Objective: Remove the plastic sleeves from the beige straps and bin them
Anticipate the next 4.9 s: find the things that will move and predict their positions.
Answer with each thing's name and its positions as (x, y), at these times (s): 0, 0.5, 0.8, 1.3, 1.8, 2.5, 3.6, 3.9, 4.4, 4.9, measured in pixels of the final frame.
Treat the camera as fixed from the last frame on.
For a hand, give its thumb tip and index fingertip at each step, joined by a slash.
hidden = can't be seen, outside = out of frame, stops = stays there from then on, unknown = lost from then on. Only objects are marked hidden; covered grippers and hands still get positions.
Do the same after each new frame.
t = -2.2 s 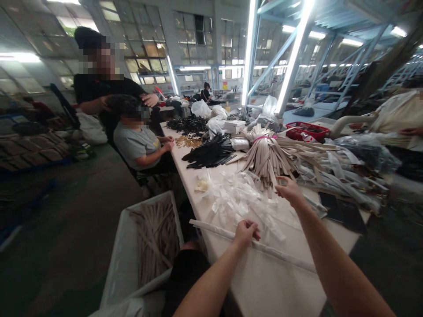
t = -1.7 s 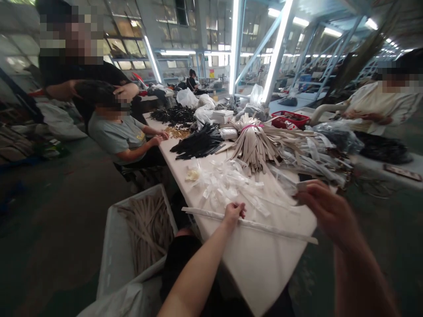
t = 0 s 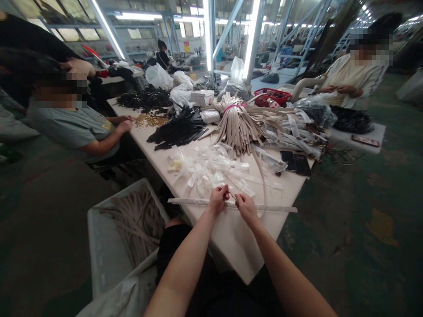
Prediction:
beige strap: (264, 194) (270, 196) (269, 199) (269, 208) (273, 213) (259, 223) (236, 200) (218, 196) (216, 199) (220, 203)
clear plastic sleeve: (223, 187) (225, 187) (223, 185) (220, 182) (214, 179) (208, 195) (207, 196) (206, 195) (205, 199) (215, 203)
left hand: (227, 185)/(228, 191) (231, 187)/(230, 193) (229, 185)/(229, 191) (232, 188)/(231, 195) (233, 193)/(232, 199) (242, 204)/(240, 211) (242, 200)/(241, 206) (248, 200)/(247, 206) (251, 200)/(250, 206) (262, 204)/(261, 209)
right hand: (237, 194)/(235, 202) (235, 193)/(234, 197) (238, 195)/(236, 201) (242, 202)/(243, 210) (243, 204)/(246, 211) (246, 207)/(246, 211) (253, 201)/(249, 197) (252, 198)/(248, 194) (258, 198)/(253, 195) (260, 199)/(256, 199)

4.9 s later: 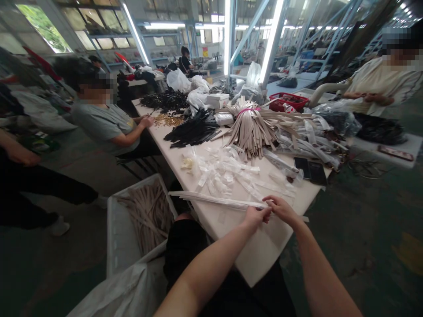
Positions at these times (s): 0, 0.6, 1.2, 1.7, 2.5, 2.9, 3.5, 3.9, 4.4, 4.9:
clear plastic sleeve: (223, 202) (231, 201) (230, 202) (232, 201) (232, 201) (232, 201) (232, 201) (232, 201) (232, 201) hidden
beige strap: hidden hidden hidden hidden (250, 149) (248, 175) (245, 195) (246, 197) (245, 201) (245, 208)
clear plastic sleeve: hidden hidden (232, 185) (242, 173) (232, 186) (226, 192) (222, 191) (224, 192) (221, 190) (225, 182)
left hand: (272, 207)/(270, 212) (233, 204)/(234, 197) (228, 199)/(223, 191) (231, 188)/(234, 195) (231, 194)/(230, 197) (228, 193)/(226, 199) (226, 193)/(224, 199) (229, 197)/(226, 202) (225, 196)/(224, 196) (232, 196)/(234, 198)
right hand: (269, 202)/(265, 202) (252, 196)/(251, 197) (231, 181)/(231, 182) (247, 162)/(248, 164) (253, 161)/(250, 160) (245, 204)/(241, 201) (229, 208)/(229, 216) (227, 207)/(230, 213) (228, 211)/(227, 218) (233, 209)/(229, 213)

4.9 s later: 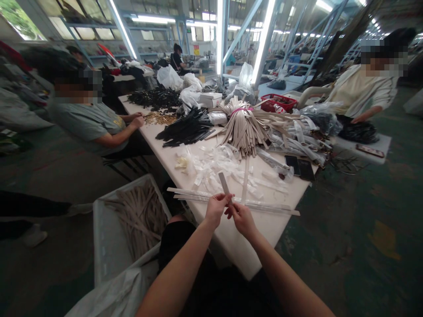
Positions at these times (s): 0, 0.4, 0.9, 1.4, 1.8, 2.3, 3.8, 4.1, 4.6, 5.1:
beige strap: (242, 204) (242, 207) (238, 204) (239, 192) (241, 188) (270, 156) (248, 198) (251, 200) (256, 203) (266, 187)
clear plastic sleeve: (222, 180) (224, 176) (224, 178) (228, 175) (227, 172) (254, 137) (226, 178) (229, 180) (236, 185) (251, 176)
left hand: (229, 193)/(230, 196) (232, 194)/(231, 199) (238, 194)/(234, 200) (245, 197)/(241, 198) (251, 194)/(247, 195) (280, 177)/(283, 172) (247, 191)/(255, 195) (256, 196)/(266, 206) (271, 205)/(282, 215) (236, 160)/(241, 159)
right hand: (230, 206)/(226, 211) (233, 204)/(229, 209) (237, 204)/(233, 211) (241, 202)/(235, 205) (246, 198)/(240, 199) (265, 188)/(261, 196) (259, 213)/(255, 220) (262, 211)/(260, 224) (271, 217)/(272, 234) (278, 194)/(276, 204)

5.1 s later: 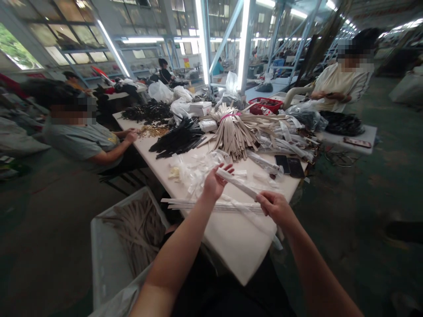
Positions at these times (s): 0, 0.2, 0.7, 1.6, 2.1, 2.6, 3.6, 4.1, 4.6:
beige strap: (249, 190) (232, 188) (225, 204) (222, 205) (223, 205) (221, 204) (217, 201) stops
clear plastic sleeve: (235, 181) (224, 184) (223, 203) (219, 204) (221, 205) (221, 204) (217, 201) stops
clear plastic sleeve: (261, 225) (261, 225) (261, 225) (261, 225) (271, 227) (267, 188) (219, 200) (216, 189) (215, 183)
left hand: (219, 167)/(225, 166) (193, 159)/(196, 157) (198, 188)/(196, 182) (241, 207)/(242, 207) (244, 208)/(245, 205) (253, 214)/(249, 202) (212, 180)/(210, 176) (191, 174)/(183, 169) (191, 175)/(183, 169)
right hand: (258, 197)/(259, 206) (273, 210)/(277, 220) (257, 216)/(260, 219) (262, 210)/(265, 215) (271, 219)/(272, 221) (280, 190)/(280, 190) (229, 212)/(230, 216) (245, 202)/(247, 205) (244, 193)/(243, 198)

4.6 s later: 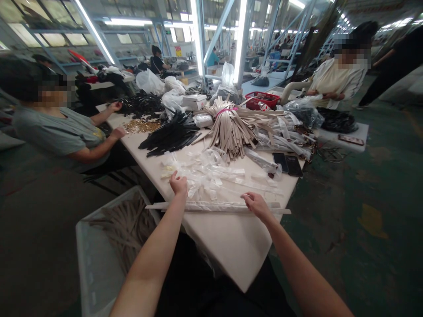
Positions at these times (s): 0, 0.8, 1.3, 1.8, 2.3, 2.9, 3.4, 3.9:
clear plastic sleeve: (215, 189) (231, 196) (236, 196) (235, 200) (229, 198) (225, 184) (210, 186) (232, 202)
left hand: (186, 177)/(177, 170) (232, 192)/(233, 193) (232, 191)/(234, 192) (231, 193)/(231, 194) (206, 184)/(206, 185) (177, 176)/(181, 178) unknown
right hand: (244, 196)/(243, 200) (243, 200)/(241, 194) (245, 195)/(242, 197) (243, 197)/(240, 201) (246, 201)/(246, 203) (264, 192)/(263, 194) (252, 190)/(252, 193) (234, 193)/(235, 199)

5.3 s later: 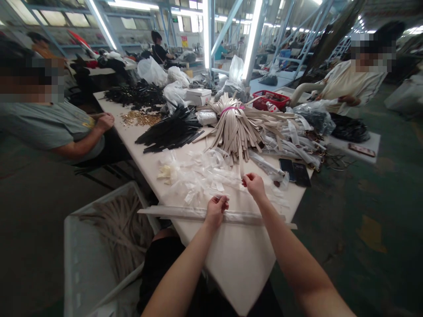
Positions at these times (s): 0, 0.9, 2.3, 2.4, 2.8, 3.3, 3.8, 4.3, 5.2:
clear plastic sleeve: (223, 206) (226, 215) (222, 208) (222, 208) (218, 205) (230, 214) (228, 210) (226, 209) (208, 213)
beige strap: (242, 167) (236, 185) (249, 190) (250, 190) (259, 201) (280, 214) (279, 216) (280, 219) (284, 216)
left hand: (226, 197)/(225, 199) (224, 200)/(223, 201) (234, 205)/(234, 207) (235, 207)/(234, 208) (238, 207)/(238, 209) (256, 216)/(257, 219) (223, 202)/(220, 199) (215, 204)/(216, 199) (153, 195)/(137, 191)
right hand: (243, 176)/(243, 180) (231, 208)/(235, 206) (238, 202)/(239, 204) (240, 203)/(240, 204) (248, 208)/(250, 206) (261, 216)/(260, 210) (261, 214)/(259, 211) (257, 215)/(259, 211) (262, 214)/(262, 212)

